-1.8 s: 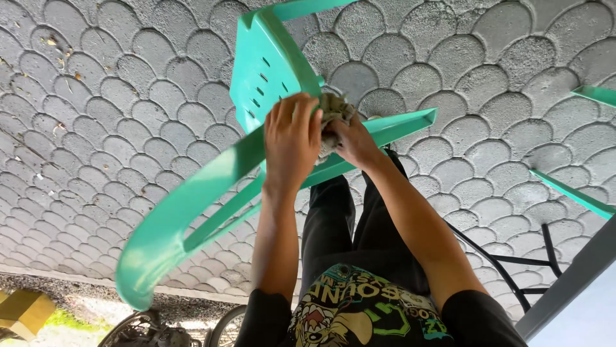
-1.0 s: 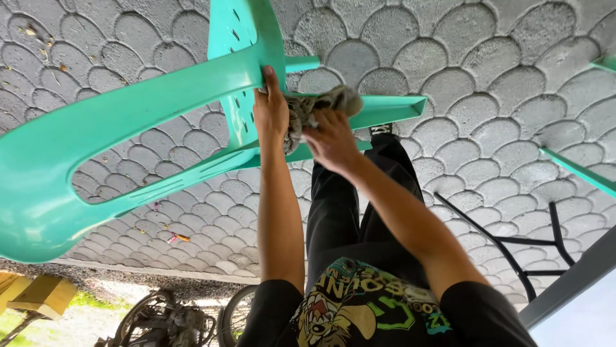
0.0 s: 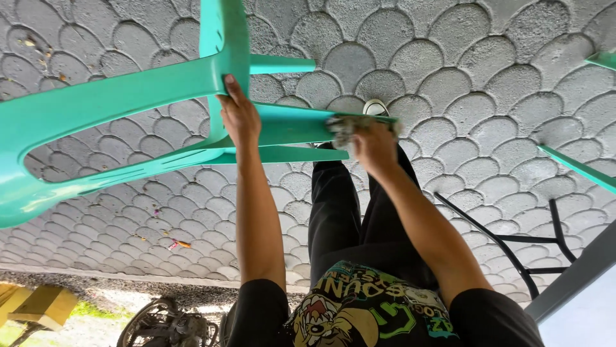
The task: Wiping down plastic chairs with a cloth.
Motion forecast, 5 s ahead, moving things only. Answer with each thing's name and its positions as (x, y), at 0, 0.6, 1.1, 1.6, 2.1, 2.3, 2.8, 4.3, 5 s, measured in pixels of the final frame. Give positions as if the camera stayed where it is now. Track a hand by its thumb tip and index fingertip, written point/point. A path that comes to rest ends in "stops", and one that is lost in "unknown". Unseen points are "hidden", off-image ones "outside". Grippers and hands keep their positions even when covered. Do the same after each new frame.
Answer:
green plastic chair: (217, 120) (229, 136) (222, 128) (240, 124) (250, 126) (245, 127) (247, 125) (260, 100) (261, 110)
gray-green cleaning cloth: (354, 128) (385, 142) (384, 145) (336, 119) (346, 129) (354, 128) (345, 125) (326, 112) (313, 125)
left hand: (231, 72)/(232, 81) (251, 98)/(253, 102) (250, 83)/(249, 92) (289, 79)/(281, 76) (306, 79)/(293, 83) (298, 92)/(289, 88) (312, 83)/(286, 78) (297, 201)/(275, 189) (281, 169)/(276, 144)
right hand: (349, 137)/(351, 138) (380, 134)/(378, 137) (380, 152)/(386, 153) (310, 148)/(313, 138) (332, 154)/(326, 153) (357, 152)/(353, 150) (323, 139)/(323, 143) (329, 129)/(322, 115) (320, 139)/(308, 129)

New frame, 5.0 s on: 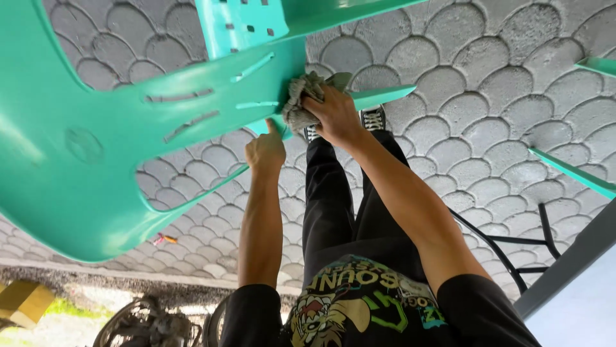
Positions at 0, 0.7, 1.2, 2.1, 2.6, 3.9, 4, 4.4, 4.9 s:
green plastic chair: (255, 82) (247, 130) (245, 103) (215, 82) (202, 67) (210, 81) (205, 90) (212, 80) (212, 74)
gray-green cleaning cloth: (308, 98) (301, 131) (299, 111) (339, 85) (410, 66) (341, 95) (392, 90) (394, 91) (404, 95)
left hand: (273, 146)/(269, 122) (302, 185)/(289, 163) (293, 111)/(277, 106) (243, 83)/(247, 87) (226, 67)/(235, 75) (244, 93)/(238, 94) (237, 97)/(230, 97) (248, 98)/(245, 97) (245, 90)/(242, 90)
right hand: (315, 115)/(303, 101) (329, 132)/(306, 125) (328, 124)/(302, 109) (311, 114)/(317, 86) (392, 91)/(390, 96) (330, 116)/(325, 113) (373, 106)/(370, 105) (369, 105)/(375, 91) (386, 114)/(395, 96)

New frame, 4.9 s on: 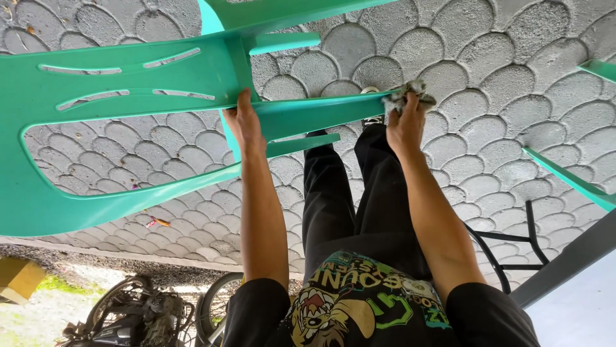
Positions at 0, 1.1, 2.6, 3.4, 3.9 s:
green plastic chair: (214, 72) (249, 91) (283, 231) (254, 306) (303, 268)
gray-green cleaning cloth: (408, 98) (345, 129) (350, 158) (263, 133) (308, 313)
left hand: (248, 90)/(244, 89) (291, 89)/(282, 96) (185, 293)/(96, 257) (196, 323)/(118, 277) (194, 286)/(139, 272)
right hand: (389, 116)/(398, 99) (298, 138)/(300, 140) (366, 164)/(349, 151) (272, 143)/(252, 120) (313, 334)/(294, 318)

